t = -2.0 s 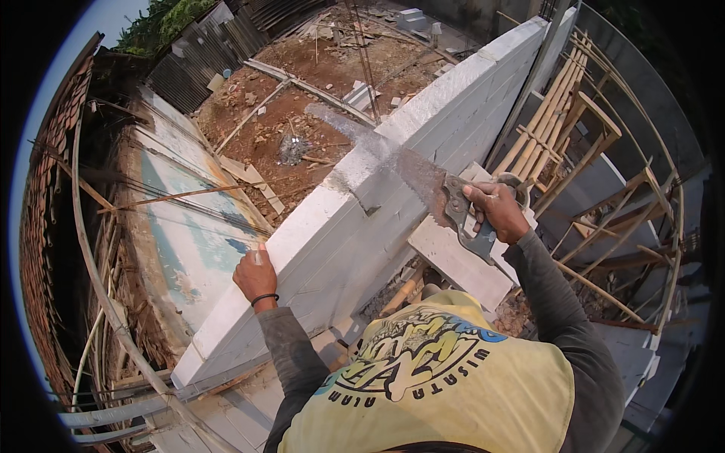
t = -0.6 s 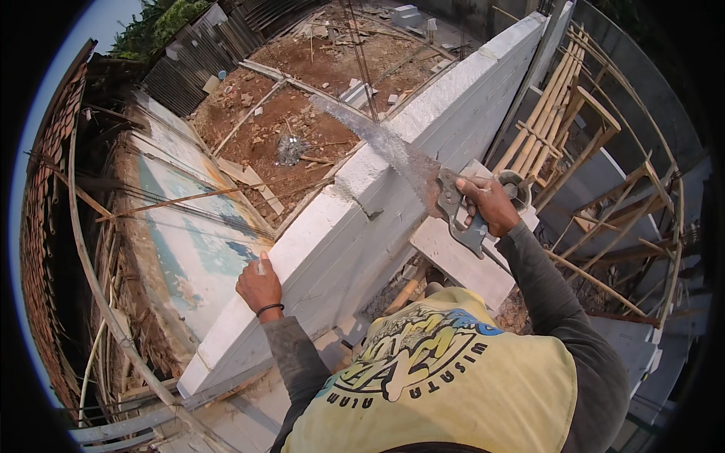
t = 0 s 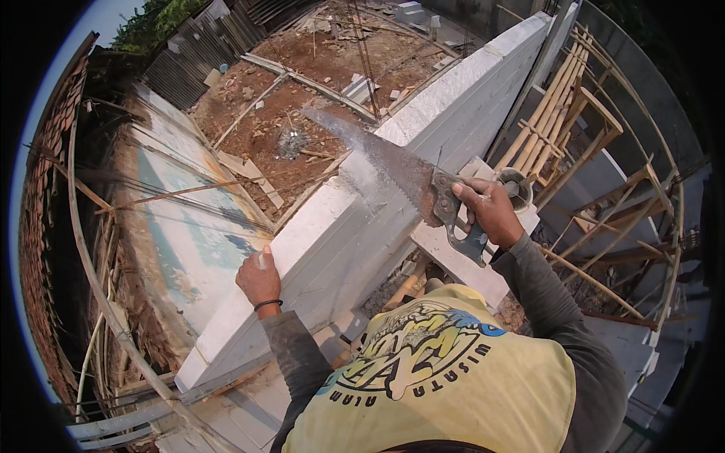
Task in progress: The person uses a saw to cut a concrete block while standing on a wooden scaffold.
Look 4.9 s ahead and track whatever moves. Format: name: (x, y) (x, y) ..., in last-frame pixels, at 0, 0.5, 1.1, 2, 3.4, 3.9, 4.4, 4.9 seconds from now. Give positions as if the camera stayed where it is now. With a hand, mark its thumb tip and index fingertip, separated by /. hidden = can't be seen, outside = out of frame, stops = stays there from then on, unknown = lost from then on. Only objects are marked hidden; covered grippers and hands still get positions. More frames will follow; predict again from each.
hand saw: (408, 173) (414, 169) (436, 149) (409, 151) (378, 169) (377, 158) (387, 153) (405, 161)
left hand: (271, 249)/(260, 254) (294, 278)/(253, 247) (292, 279)/(253, 246) (296, 277)/(261, 249) (318, 250)/(287, 211) stops
right hand: (455, 177)/(449, 178) (459, 174)/(453, 174) (478, 171)/(470, 176) (450, 183)/(450, 159) (410, 216)/(412, 189) (414, 206)/(413, 177) (421, 200)/(420, 174) (438, 209)/(440, 182)

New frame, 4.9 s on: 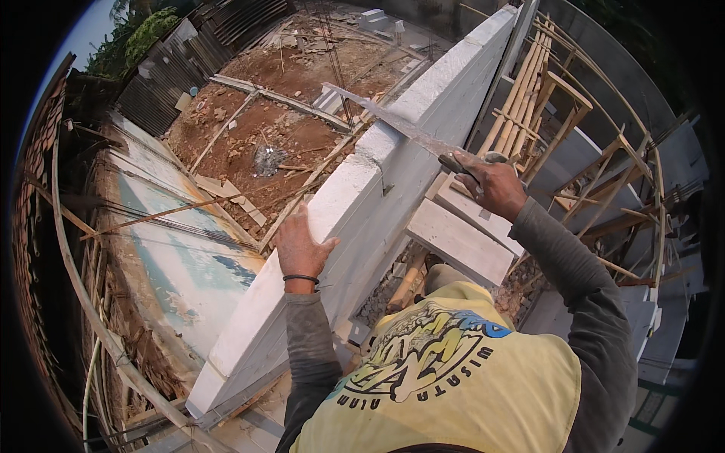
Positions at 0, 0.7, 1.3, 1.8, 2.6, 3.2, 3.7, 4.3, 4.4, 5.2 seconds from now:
hand saw: (416, 135) (372, 123) (407, 128) (419, 133) (398, 124) (447, 97) (426, 147) (419, 98) (415, 114) (416, 102)
left hand: (334, 242)/(299, 204) (335, 240)/(301, 201) (334, 239)/(299, 201) (334, 240)/(300, 202) (332, 241)/(298, 202) (331, 244)/(297, 205) (289, 303)/(240, 270) (281, 313)/(238, 279) (282, 313)/(238, 279) (285, 308)/(241, 276)
right hand: (453, 174)/(450, 150) (421, 156)/(418, 134) (445, 167)/(442, 145) (458, 176)/(455, 149) (442, 164)/(439, 142) (479, 122)/(478, 114) (475, 151)/(472, 160) (454, 115)/(455, 126) (451, 124)/(453, 136) (450, 112)/(451, 118)

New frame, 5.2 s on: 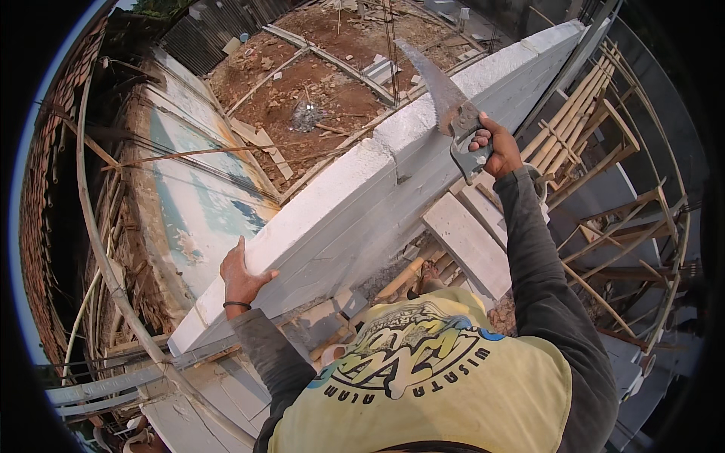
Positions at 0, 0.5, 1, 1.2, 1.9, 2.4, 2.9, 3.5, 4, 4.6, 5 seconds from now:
hand saw: (446, 100) (389, 179) (436, 121) (416, 194) (439, 116) (433, 125) (433, 145) (440, 143) (434, 134) (364, 198) (375, 181)
left hand: (276, 276)/(240, 239) (285, 271)/(248, 238) (281, 268)/(248, 236) (278, 275)/(249, 248) (277, 275)/(242, 238) (274, 277)/(240, 240) (275, 278)/(240, 242) (275, 279)/(241, 243) (278, 277)/(242, 241) (322, 233)/(291, 193) (323, 230)/(292, 192)
right hand: (481, 117)/(480, 124) (448, 230)/(444, 226) (481, 142)/(481, 151) (480, 217)/(480, 227) (484, 143)/(480, 152) (486, 148)/(487, 159) (485, 167)/(484, 175) (497, 168)/(496, 178) (494, 166)/(487, 166) (403, 257)/(393, 221) (406, 236)/(401, 203)

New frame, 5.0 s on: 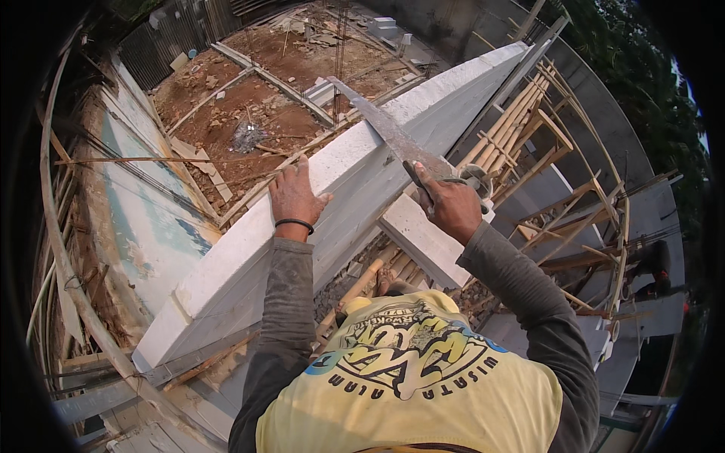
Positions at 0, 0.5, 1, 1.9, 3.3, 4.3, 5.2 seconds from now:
hand saw: (394, 138) (395, 139) (426, 98) (416, 99) (421, 107) (418, 112) (419, 116)
right hand: (420, 186)/(417, 157) (423, 195)/(420, 163) (454, 113)/(445, 118) (455, 116)/(449, 125) (456, 128)/(458, 138) (459, 128)/(458, 137) (460, 133)/(457, 141)

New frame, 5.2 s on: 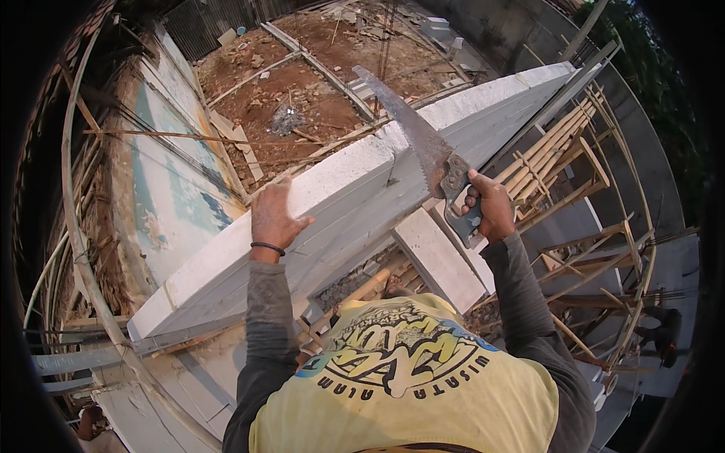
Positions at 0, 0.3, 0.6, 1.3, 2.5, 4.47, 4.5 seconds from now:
left hand: (310, 219)/(288, 177) (311, 218)/(289, 175) (312, 219)/(288, 176) (312, 218)/(289, 176) (308, 221)/(287, 173) (271, 245)/(245, 206) (271, 245)/(244, 207)
right hand: (469, 169)/(465, 176) (466, 167)/(466, 177) (466, 166)/(464, 176) (468, 159)/(462, 168) (458, 161)/(449, 171) (458, 161)/(452, 171) (456, 171)/(451, 182)

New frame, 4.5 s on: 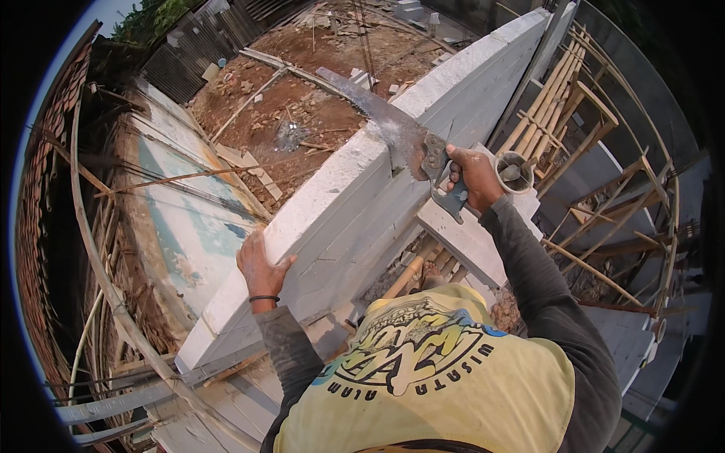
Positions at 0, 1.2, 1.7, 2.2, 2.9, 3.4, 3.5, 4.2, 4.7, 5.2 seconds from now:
hand saw: (403, 133) (401, 134) (468, 101) (486, 103) (471, 95) (478, 77) (481, 88) (469, 64) (464, 72) (467, 77)
left hand: (292, 260)/(259, 230) (294, 257)/(259, 226) (416, 155)/(391, 130) (448, 198)/(449, 178) (392, 155)/(365, 122) (388, 157)/(363, 124) (389, 156)/(363, 124) stops
right hand: (449, 146)/(447, 158) (453, 139)/(447, 149) (509, 138)/(501, 144) (519, 135)/(510, 138) (513, 111)/(508, 119) (515, 89)/(513, 98) (519, 97)/(518, 106) (503, 76)/(501, 83) (500, 84)/(499, 93) (499, 85)/(498, 95)

